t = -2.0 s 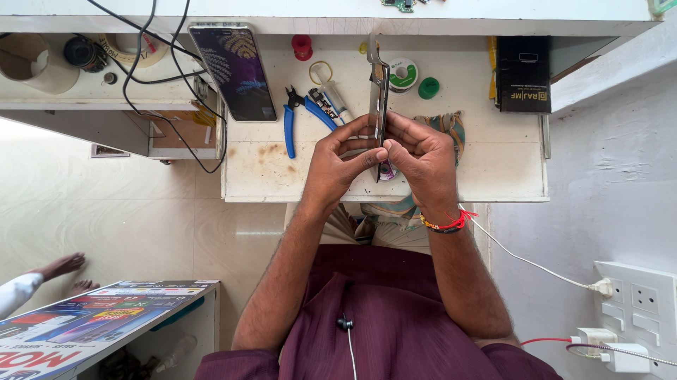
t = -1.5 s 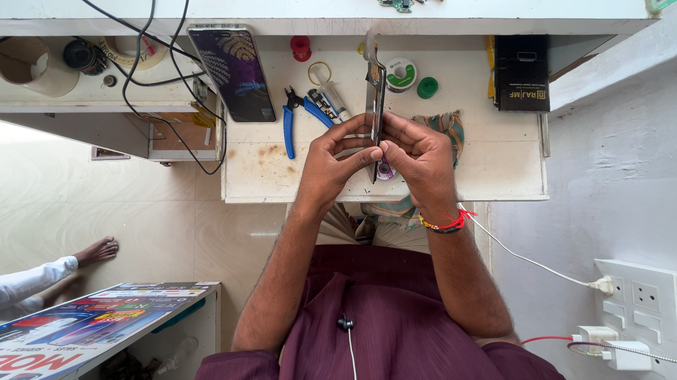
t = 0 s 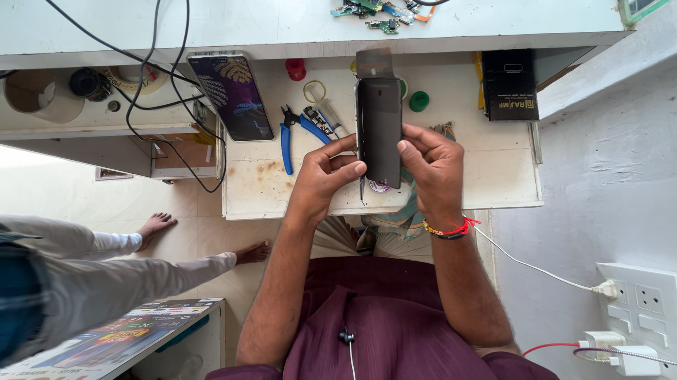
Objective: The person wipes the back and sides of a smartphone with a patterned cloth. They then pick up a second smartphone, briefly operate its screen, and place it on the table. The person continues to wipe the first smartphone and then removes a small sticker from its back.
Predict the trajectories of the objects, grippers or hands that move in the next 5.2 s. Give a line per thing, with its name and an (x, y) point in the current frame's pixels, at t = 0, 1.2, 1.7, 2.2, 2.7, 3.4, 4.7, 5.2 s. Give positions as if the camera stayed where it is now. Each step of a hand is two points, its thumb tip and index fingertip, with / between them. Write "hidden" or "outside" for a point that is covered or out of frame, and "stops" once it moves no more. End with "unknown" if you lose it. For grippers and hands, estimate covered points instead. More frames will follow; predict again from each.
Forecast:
cracked phone display panel: (360, 139) (352, 140) (351, 143) (347, 145) (389, 142) (412, 163) (380, 154) (393, 151)
striped teal and beige cloth: (407, 206) (407, 206) (407, 206) (414, 186) (406, 170) (407, 114) (385, 154) (396, 145)
left hand: (363, 169)/(363, 139) (339, 162)/(366, 144) (336, 158)/(366, 144) (330, 158)/(356, 142) (379, 154)/(377, 102) (425, 182)/(410, 131) (374, 148)/(371, 110) (377, 149)/(384, 111)

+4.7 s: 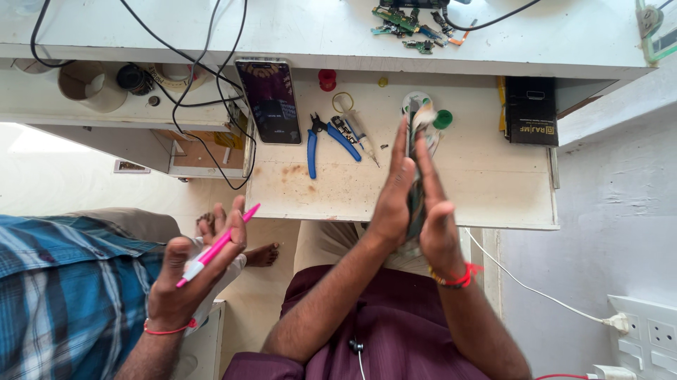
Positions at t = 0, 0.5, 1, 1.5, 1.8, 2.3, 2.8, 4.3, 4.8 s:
cracked phone display panel: (411, 169) (424, 167) (425, 169) (430, 174) (412, 157) (406, 155) (401, 158) (399, 174) (406, 170)
striped teal and beige cloth: (420, 169) (432, 161) (435, 159) (429, 151) (424, 148) (427, 141) (422, 150) (436, 136) (434, 184)
left hand: (406, 162)/(404, 126) (410, 164)/(416, 128) (410, 165)/(414, 128) (411, 172)/(421, 135) (393, 157)/(410, 131) (386, 155)/(402, 127) (381, 158)/(401, 135) (382, 166)/(405, 144) (387, 164)/(401, 140)
right hand: (452, 212)/(424, 143) (458, 196)/(435, 130) (454, 197)/(434, 134) (453, 182)/(436, 119) (432, 215)/(412, 151) (413, 205)/(409, 143) (415, 211)/(406, 153) (421, 185)/(412, 134) (431, 145)/(425, 116)

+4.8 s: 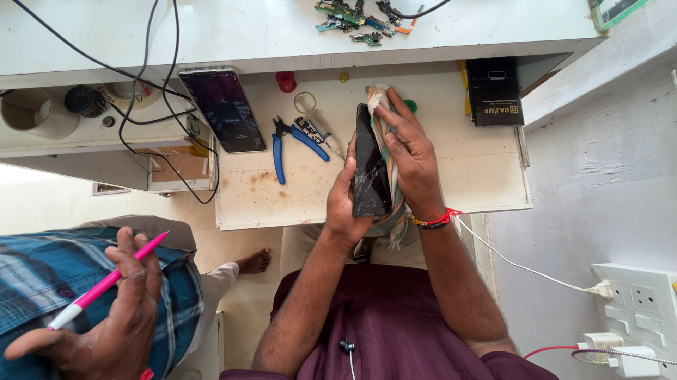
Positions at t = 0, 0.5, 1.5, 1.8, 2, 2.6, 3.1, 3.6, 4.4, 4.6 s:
cracked phone display panel: (369, 161) (379, 155) (385, 152) (397, 155) (391, 159) (388, 163) stops
striped teal and beige cloth: (392, 174) (401, 179) (405, 155) (416, 169) (412, 171) (409, 174) stops
left hand: (348, 158)/(362, 132) (364, 169)/(375, 147) (352, 177)/(333, 149) (257, 146)/(191, 130) (265, 131)/(185, 110) (261, 156)/(222, 131) (256, 186)/(243, 152) (248, 189)/(234, 145) (256, 151)/(192, 131) (260, 115)/(170, 106)
right hand: (386, 134)/(377, 106) (412, 123)/(421, 102) (419, 138)/(413, 127) (431, 136)/(428, 123) (423, 139)/(421, 124) (419, 142)/(416, 129) stops

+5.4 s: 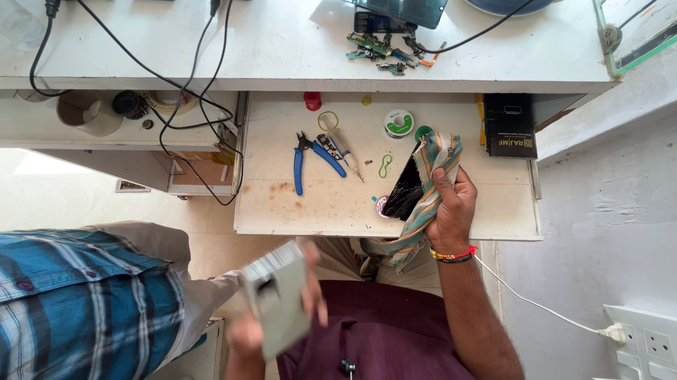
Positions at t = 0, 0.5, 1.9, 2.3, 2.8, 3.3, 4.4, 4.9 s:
cracked phone display panel: (407, 186) (414, 189) (409, 198) (409, 172) (414, 198) (395, 175) (379, 149) (369, 156)
striped teal and beige cloth: (427, 197) (434, 203) (427, 214) (430, 185) (432, 212) (415, 183) (394, 162) (368, 184)
silver smartphone with lit screen: (278, 299) (293, 301) hidden hidden hidden hidden hidden hidden
left hand: (264, 330)/(306, 251) (300, 318)/(291, 278) (298, 365)/(300, 339) (291, 307)/(293, 303) (307, 330)/(298, 301) (398, 199)/(381, 155) (343, 174)/(372, 148) (323, 175)/(361, 150)
right hand: (438, 169)/(435, 158) (448, 171)/(445, 157) (439, 177)/(437, 165) (439, 159)/(438, 145) (443, 177)/(439, 166) (416, 157)/(419, 136) (368, 195)/(365, 145) (367, 204)/(372, 153)

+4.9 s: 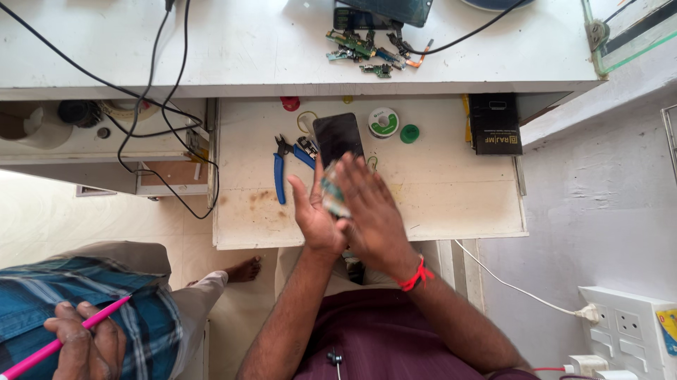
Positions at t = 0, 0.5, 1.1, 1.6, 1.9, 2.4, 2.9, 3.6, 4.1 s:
cracked phone display panel: (341, 156) (350, 165) (374, 174) (363, 198) (355, 189) (340, 172) (347, 177) (379, 192) (358, 192)
striped teal and beige cloth: (338, 190) (368, 222) (386, 182) (365, 169) (369, 184) (368, 172) (352, 176) (376, 173) (359, 177)
left hand: (292, 179)/(333, 149) (345, 181)/(326, 142) (369, 198)/(363, 147) (361, 224)/(362, 165) (341, 203)/(356, 173) (318, 200)/(340, 167) (322, 199)/(339, 161) (359, 198)/(378, 164) (327, 198)/(349, 157)
right hand: (339, 213)/(342, 156) (385, 206)/(368, 185) (434, 223)/(391, 160) (382, 203)/(381, 125) (402, 186)/(398, 160) (398, 220)/(415, 183) (365, 210)/(365, 182) (375, 213)/(379, 162) (351, 233)/(356, 167)

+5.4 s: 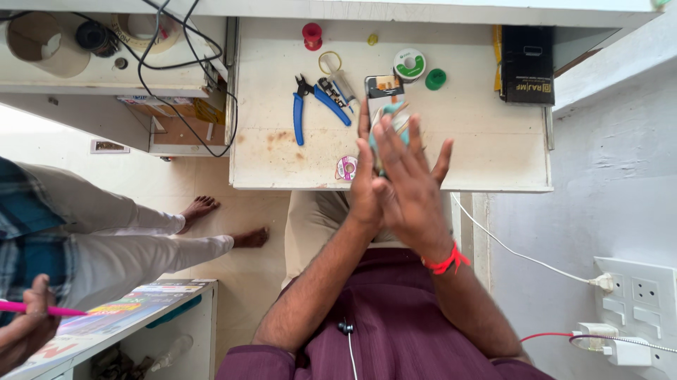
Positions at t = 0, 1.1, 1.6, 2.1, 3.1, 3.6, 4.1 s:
cracked phone display panel: (383, 127) (380, 136) (365, 136) (377, 144) (380, 142) (396, 141) (386, 147)
striped teal and beige cloth: (395, 132) (379, 130) (381, 176) (407, 180) (395, 162) (395, 163) (386, 162)
left hand: (355, 142)/(369, 105) (344, 146)/(360, 113) (324, 142)/(342, 104) (371, 158)/(348, 115) (365, 155)/(366, 129) (369, 152)/(377, 127) (356, 156)/(372, 132)
right hand: (380, 174)/(383, 123) (377, 158)/(360, 143) (393, 202)/(372, 196) (423, 188)/(414, 181) (405, 177)/(385, 173) (409, 185)/(384, 177) (399, 188)/(374, 184)

